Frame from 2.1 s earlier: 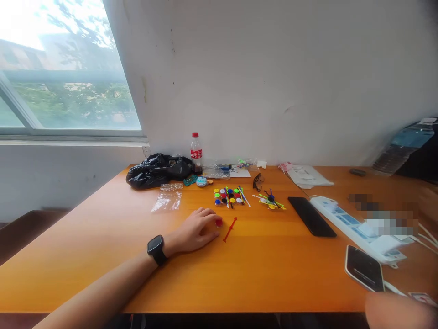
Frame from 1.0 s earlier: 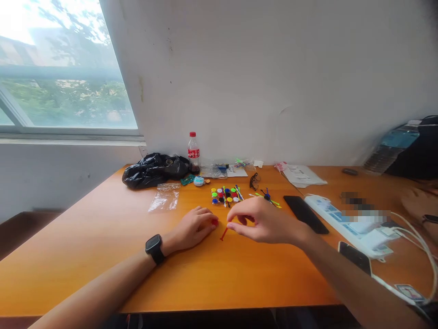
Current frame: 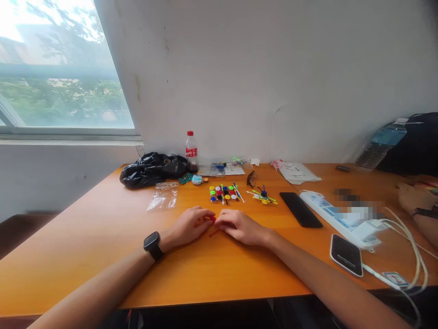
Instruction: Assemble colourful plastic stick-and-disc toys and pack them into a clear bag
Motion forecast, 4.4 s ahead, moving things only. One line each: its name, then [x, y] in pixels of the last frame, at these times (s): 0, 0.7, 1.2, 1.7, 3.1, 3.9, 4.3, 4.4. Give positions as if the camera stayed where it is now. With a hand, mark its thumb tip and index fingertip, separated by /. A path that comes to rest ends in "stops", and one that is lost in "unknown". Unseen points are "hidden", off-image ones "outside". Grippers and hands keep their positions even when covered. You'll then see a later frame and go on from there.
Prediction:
red plastic stick: [218, 229] [213, 216] [211, 218] stops
right hand: [222, 227]/[214, 230] [214, 218]/[215, 218] [219, 220]/[218, 223] [219, 221]/[215, 224] stops

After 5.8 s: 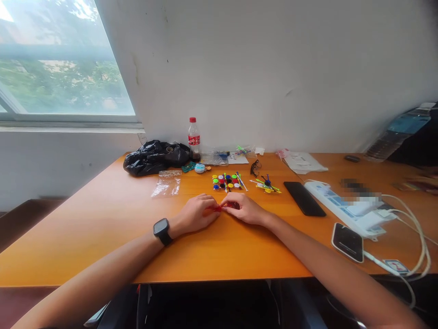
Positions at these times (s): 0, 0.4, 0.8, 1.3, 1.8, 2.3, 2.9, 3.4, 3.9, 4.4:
clear plastic bag: [166, 185] [166, 185] [166, 185] [166, 185] [166, 185] [166, 185] [172, 183] [195, 178] [219, 191] [215, 197]
left hand: [219, 213]/[222, 212] [209, 192]/[212, 190] [209, 193]/[212, 192] [210, 195]/[212, 193] [210, 195]/[212, 194] [209, 195]/[211, 192] [182, 184]/[171, 173] [196, 189]/[197, 171] [213, 206]/[223, 191] [215, 201]/[212, 184]
right hand: [223, 208]/[221, 209] [229, 187]/[226, 195] [229, 188]/[230, 201] [240, 188]/[231, 179] [251, 188]/[244, 191] [234, 193]/[226, 191] [235, 194]/[226, 191] [229, 196]/[224, 187] [224, 206]/[223, 186] [229, 192]/[227, 184]

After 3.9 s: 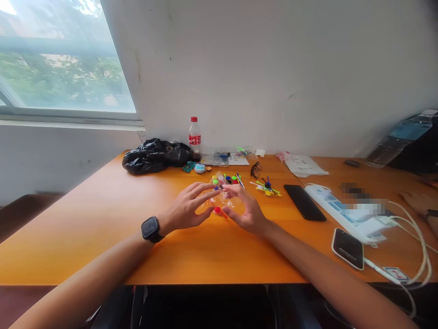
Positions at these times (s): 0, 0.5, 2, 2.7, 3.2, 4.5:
clear plastic bag: [219, 192] [214, 198] [208, 223] [206, 226] [216, 214] [198, 194]
left hand: [212, 207]/[223, 192] [214, 202]/[211, 185] [214, 197]/[210, 208] [213, 195]/[211, 205] [219, 230]/[224, 185] [203, 199]/[205, 176]
right hand: [223, 207]/[223, 187] [229, 193]/[227, 185] [222, 217]/[215, 207] [220, 225]/[208, 219] [223, 204]/[215, 199] [228, 202]/[216, 196]

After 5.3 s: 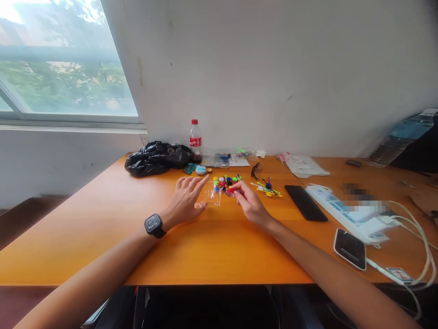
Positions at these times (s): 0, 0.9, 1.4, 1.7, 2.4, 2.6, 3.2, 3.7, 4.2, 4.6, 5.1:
red plastic stick: [229, 191] [222, 196] [218, 200] [213, 205] [211, 210] [211, 209] [205, 202] [201, 209] hidden hidden hidden
red plastic disc: [229, 192] [222, 196] [218, 200] [213, 205] hidden hidden hidden [199, 208] [199, 208] hidden hidden
clear plastic bag: [209, 196] [214, 202] [214, 201] [214, 202] [216, 208] [216, 208] [214, 198] [214, 200] [214, 203] stops
black stick-and-disc toy: [268, 186] [268, 186] [268, 186] [268, 186] [268, 186] [268, 186] [268, 186] [268, 186] [268, 186] [268, 185] [249, 175]
left hand: [205, 202]/[210, 176] [210, 204]/[218, 180] [211, 203]/[217, 179] [210, 203]/[216, 180] [213, 209]/[224, 187] [212, 208]/[223, 187] [209, 201]/[216, 182] [208, 208]/[212, 182] [214, 214]/[211, 185] [217, 219]/[214, 188] [217, 221]/[215, 188]
right hand: [234, 191]/[229, 191] [230, 197]/[222, 197] [230, 198]/[225, 198] [224, 200]/[224, 201] [217, 213]/[216, 215] [218, 212]/[216, 213] [224, 200]/[223, 197] [225, 204]/[222, 200] [266, 186]/[275, 189] [275, 189]/[275, 190] [256, 176]/[256, 179]

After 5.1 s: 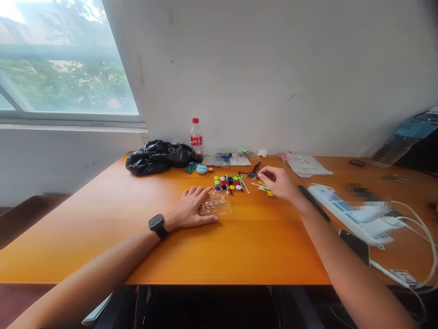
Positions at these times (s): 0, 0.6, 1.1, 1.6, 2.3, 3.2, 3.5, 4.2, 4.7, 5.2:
black stick-and-disc toy: [251, 175] [222, 207] [210, 209] [210, 210] stops
right hand: [258, 175]/[258, 179] [229, 205]/[229, 206] [227, 209]/[223, 206] [226, 210]/[221, 211] [228, 212]/[230, 218] [225, 211]/[224, 213] [223, 210]/[223, 213] [229, 205]/[227, 207] [270, 179]/[266, 180] [276, 176]/[272, 173]

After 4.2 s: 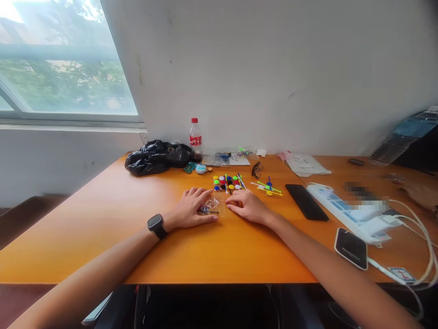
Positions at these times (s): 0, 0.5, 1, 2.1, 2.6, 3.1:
blue stick-and-disc toy: [269, 184] [270, 183] hidden [232, 199] [225, 198] [218, 207]
right hand: [228, 205]/[226, 206] [269, 179]/[265, 179] [275, 175]/[272, 173] [233, 188]/[241, 190] [231, 198]/[233, 201] [230, 201]/[224, 205]

